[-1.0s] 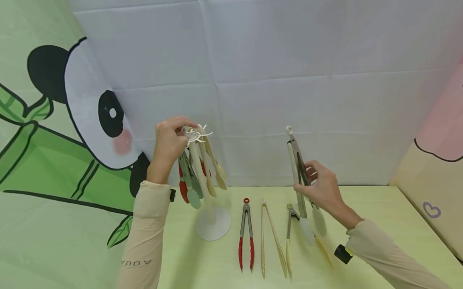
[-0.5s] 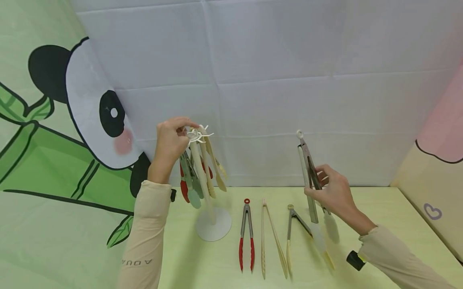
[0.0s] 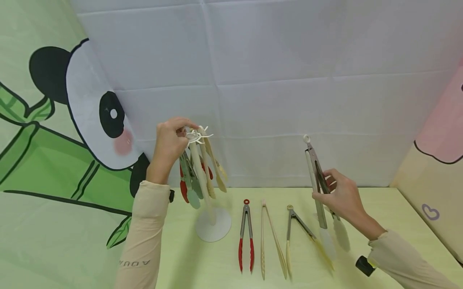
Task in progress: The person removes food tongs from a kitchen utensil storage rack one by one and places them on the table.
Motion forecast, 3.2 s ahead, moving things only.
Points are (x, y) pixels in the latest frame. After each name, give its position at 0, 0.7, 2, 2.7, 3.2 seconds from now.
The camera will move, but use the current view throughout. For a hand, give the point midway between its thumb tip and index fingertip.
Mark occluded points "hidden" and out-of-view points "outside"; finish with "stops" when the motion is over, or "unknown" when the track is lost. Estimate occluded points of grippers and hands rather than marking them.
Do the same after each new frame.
steel tongs with white tips: (322, 194) (330, 201) (337, 206) (339, 215) (339, 221)
left hand: (182, 132) (186, 128) (192, 125) stops
right hand: (310, 184) (317, 188) (323, 192) (325, 198) (325, 204)

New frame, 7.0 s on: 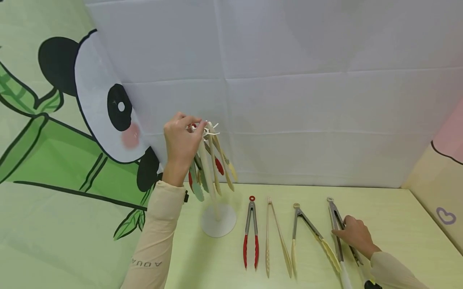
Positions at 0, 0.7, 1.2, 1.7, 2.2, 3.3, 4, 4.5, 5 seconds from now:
steel tongs with white tips: (344, 246) (345, 245) (344, 246) (343, 220) stops
right hand: (331, 230) (331, 229) (327, 217) (316, 206) (305, 197) (276, 180) (258, 176) (250, 170) (240, 166)

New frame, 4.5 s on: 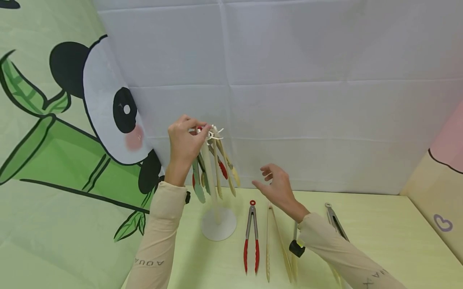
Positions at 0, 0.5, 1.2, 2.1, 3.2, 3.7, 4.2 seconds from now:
cream plastic tongs: (221, 165) (221, 165) (221, 165) (221, 163) (223, 164) (229, 164) (233, 167)
right hand: (250, 177) (240, 172) (226, 163) (213, 154) (214, 155) (218, 154) (222, 154)

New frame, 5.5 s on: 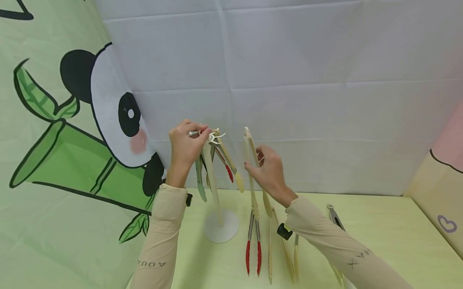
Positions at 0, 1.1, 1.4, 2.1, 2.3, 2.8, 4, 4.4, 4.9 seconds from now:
cream plastic tongs: (255, 173) (270, 176) (274, 181) (288, 185) (293, 187) (305, 190) (324, 204) (331, 209) (346, 218)
right hand: (243, 158) (258, 162) (262, 165) (275, 168) (279, 169) (291, 171) (309, 181) (316, 185) (329, 192)

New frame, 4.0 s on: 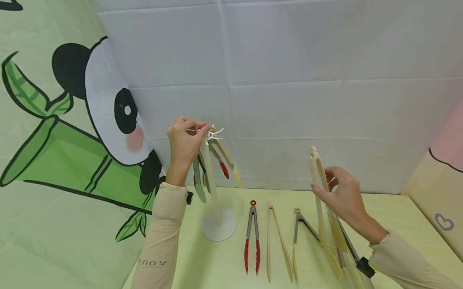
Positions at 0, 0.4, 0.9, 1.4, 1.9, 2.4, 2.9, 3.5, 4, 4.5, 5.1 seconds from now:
cream plastic tongs: (325, 204) (332, 209) (347, 217) (357, 224) (370, 235) (378, 242) (380, 247) (380, 246) (376, 252) (374, 250) (372, 250)
right hand: (309, 180) (316, 185) (329, 191) (339, 196) (351, 203) (359, 210) (361, 219) (364, 227) (359, 233) stops

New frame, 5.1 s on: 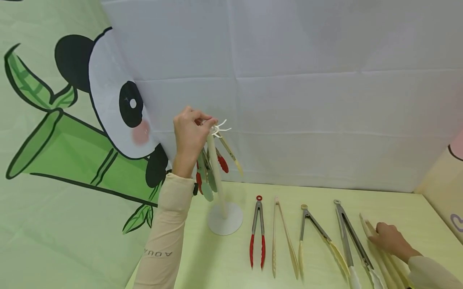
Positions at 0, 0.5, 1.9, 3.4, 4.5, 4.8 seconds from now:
cream plastic tongs: (381, 253) (382, 248) (393, 285) stops
left hand: (209, 120) (207, 118) (195, 123) (186, 125) (181, 140) (188, 147)
right hand: (365, 236) (367, 232) (353, 202) (295, 149) (258, 130) (245, 126)

